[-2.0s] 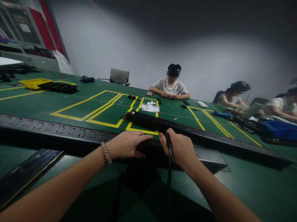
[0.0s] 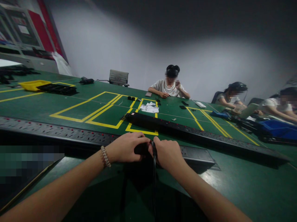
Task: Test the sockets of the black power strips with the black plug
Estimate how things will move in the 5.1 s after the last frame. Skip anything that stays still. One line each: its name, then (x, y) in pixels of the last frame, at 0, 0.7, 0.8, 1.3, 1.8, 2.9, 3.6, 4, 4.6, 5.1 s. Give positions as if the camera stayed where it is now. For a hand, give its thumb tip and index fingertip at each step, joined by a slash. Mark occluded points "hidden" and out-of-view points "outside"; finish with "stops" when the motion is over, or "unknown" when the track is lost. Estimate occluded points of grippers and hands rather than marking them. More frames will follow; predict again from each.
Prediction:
black plug with cable: (154, 147) (154, 147) (155, 146) (161, 142) (167, 142) (155, 144) (152, 146) (152, 146) (153, 145) (167, 137)
long black power strip: (94, 142) (94, 141) (94, 141) (94, 140) (88, 139) stops
left hand: (143, 156)/(150, 143) (143, 156)/(150, 144) (143, 156)/(149, 145) (146, 157)/(150, 143) (137, 153)/(145, 137) (142, 155)/(149, 140) (143, 155)/(150, 140) (141, 154)/(149, 142) (142, 154)/(149, 143) (144, 156)/(151, 141)
right hand: (152, 145)/(156, 145) (151, 144)/(157, 145) (152, 141)/(159, 143) (155, 136)/(161, 139) (160, 136)/(164, 140) (152, 139)/(158, 142) (152, 143)/(156, 143) (153, 145)/(156, 144) (151, 141)/(156, 144) (161, 131)/(164, 137)

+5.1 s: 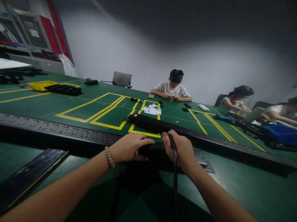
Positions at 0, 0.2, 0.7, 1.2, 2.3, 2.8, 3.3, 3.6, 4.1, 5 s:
black plug with cable: (171, 141) (173, 142) (164, 146) (160, 147) (159, 148) (157, 149) (157, 149) (158, 149) (178, 140) (163, 146)
long black power strip: (90, 141) (90, 139) (87, 140) (87, 140) (86, 140) (86, 140) (86, 139) (87, 139) (87, 139) (82, 138)
right hand: (165, 134)/(168, 140) (167, 134)/(169, 142) (158, 141)/(163, 145) (156, 142)/(162, 145) (156, 144)/(162, 146) (156, 146)/(160, 146) (156, 147)/(161, 147) (155, 146)/(160, 147) (171, 131)/(174, 138) (158, 141)/(164, 145)

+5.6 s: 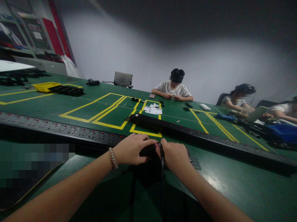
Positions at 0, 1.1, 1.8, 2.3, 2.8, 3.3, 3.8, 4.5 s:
black plug with cable: (161, 149) (174, 141) (177, 176) (190, 176) (193, 178) (190, 173) (189, 172) (200, 179)
long black power strip: (84, 139) (86, 139) (89, 131) (118, 126) (125, 124) stops
long black power strip: (204, 139) (204, 139) (204, 139) (204, 139) (204, 139) (202, 127) (202, 121) (209, 132)
left hand: (148, 157)/(157, 143) (150, 158)/(158, 144) (170, 154)/(160, 139) (201, 151)/(188, 137) (191, 131)/(188, 117) (178, 130)/(178, 118) (180, 124)/(181, 112) (178, 136)/(181, 125)
right hand: (158, 145)/(163, 146) (165, 135)/(170, 137) (174, 178)/(171, 171) (192, 185)/(182, 169) (186, 178)/(178, 170) (193, 184)/(182, 167) (189, 179)/(182, 167) (202, 191)/(191, 170)

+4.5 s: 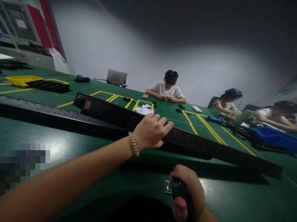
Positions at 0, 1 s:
black plug with cable: (179, 188) (189, 182)
long black power strip: (179, 139) (211, 176)
left hand: (164, 138)/(168, 127) (184, 172)/(183, 157)
right hand: (179, 204)/(171, 177) (188, 186)/(179, 170)

